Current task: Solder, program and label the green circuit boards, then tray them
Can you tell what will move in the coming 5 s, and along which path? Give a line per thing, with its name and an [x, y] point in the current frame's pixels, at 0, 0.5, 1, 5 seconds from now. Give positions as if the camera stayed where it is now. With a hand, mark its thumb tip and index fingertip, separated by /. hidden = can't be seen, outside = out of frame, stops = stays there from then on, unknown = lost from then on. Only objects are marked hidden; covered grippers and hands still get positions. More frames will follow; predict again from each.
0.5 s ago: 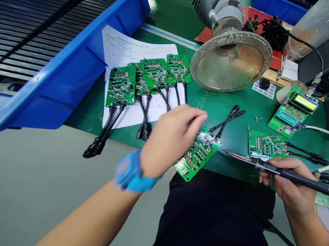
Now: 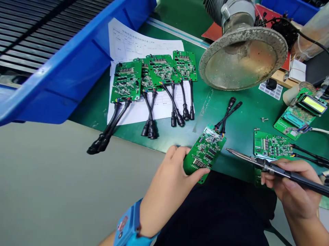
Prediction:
black soldering iron: [280, 172] [277, 167] [274, 165] outside
green circuit board with cables: [205, 154] [209, 150] [209, 150] [209, 135]
green circuit board with cables: [126, 81] [126, 81] [126, 81] [198, 171]
left hand: [205, 166]/[192, 159] [211, 165]/[198, 162] [210, 167]/[197, 164] [211, 182]/[210, 181]
right hand: [282, 178]/[283, 169] [264, 170]/[266, 160] [262, 167]/[263, 158] outside

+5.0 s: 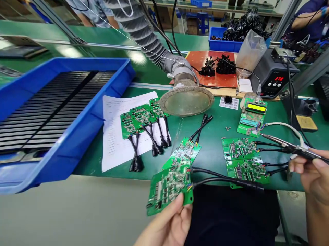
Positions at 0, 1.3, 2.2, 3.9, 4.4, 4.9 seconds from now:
black soldering iron: [299, 151] [250, 185] [244, 187] [249, 188] [263, 179] [283, 170]
green circuit board with cables: [170, 188] [194, 173] [197, 173] [191, 177] [192, 180] [184, 184]
left hand: [188, 196]/[184, 195] [197, 171]/[199, 173] [197, 170]/[197, 178] [193, 154]/[190, 155] [193, 184]/[179, 184] [180, 180]/[183, 181]
right hand: [309, 162]/[313, 154] [245, 190]/[240, 178] [238, 187]/[230, 180] [247, 194]/[242, 182] [267, 186]/[265, 178] [293, 178]/[291, 170]

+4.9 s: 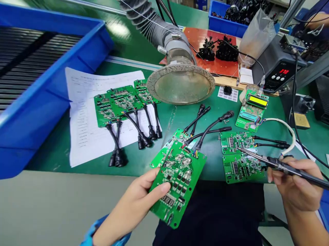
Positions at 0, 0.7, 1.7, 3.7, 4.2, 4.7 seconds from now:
black soldering iron: [285, 168] [256, 178] [251, 179] [328, 151] [319, 149] [311, 147]
green circuit board with cables: [177, 183] [197, 171] [199, 166] hidden [185, 169] [198, 157]
left hand: [173, 179]/[176, 178] [192, 178]/[184, 193] [192, 174]/[192, 184] unknown
right hand: [294, 177]/[294, 169] [256, 184]/[254, 174] [243, 180]/[241, 170] [327, 155]/outside unknown

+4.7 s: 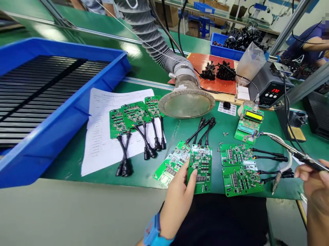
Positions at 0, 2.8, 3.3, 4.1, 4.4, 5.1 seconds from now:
black soldering iron: [304, 159] hidden [287, 161] [283, 161] [283, 163] [257, 183]
green circuit board with cables: [200, 169] [211, 183] stops
green circuit board with cables: [136, 115] hidden [156, 147] [188, 160] [201, 173] [201, 171]

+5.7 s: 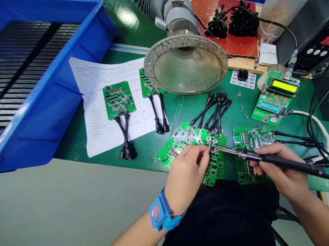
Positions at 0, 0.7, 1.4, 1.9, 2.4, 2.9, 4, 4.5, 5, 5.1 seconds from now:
black soldering iron: [270, 159] [263, 155] [260, 146] [260, 145] [265, 146] [286, 150] [294, 180] stops
green circuit board with cables: [210, 157] [209, 157] [208, 157] [208, 157] [208, 157] [207, 164] [237, 154] [246, 149] stops
left hand: [207, 151]/[209, 152] [205, 151]/[208, 153] [205, 151]/[207, 155] [205, 151]/[207, 155] [204, 150]/[207, 157] [227, 120]/[230, 124] [228, 159]/[219, 163] [241, 154]/[230, 161] stops
right hand: [259, 163]/[255, 153] [258, 160]/[255, 149] [253, 149]/[250, 143] [253, 148]/[249, 142] [264, 148]/[260, 142] [305, 156]/[301, 146] [304, 198]/[304, 185] [291, 187]/[301, 178] [290, 183]/[297, 173] [289, 182]/[294, 173]

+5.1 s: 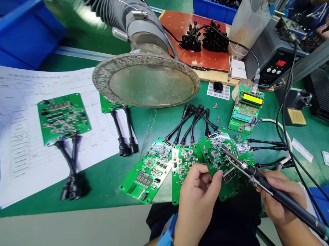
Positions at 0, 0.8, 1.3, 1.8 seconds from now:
black soldering iron: [270, 190] [276, 185] stops
right hand: [266, 192]/[269, 184] [273, 190]/[275, 181] [266, 189]/[271, 179] [272, 191]/[277, 183]

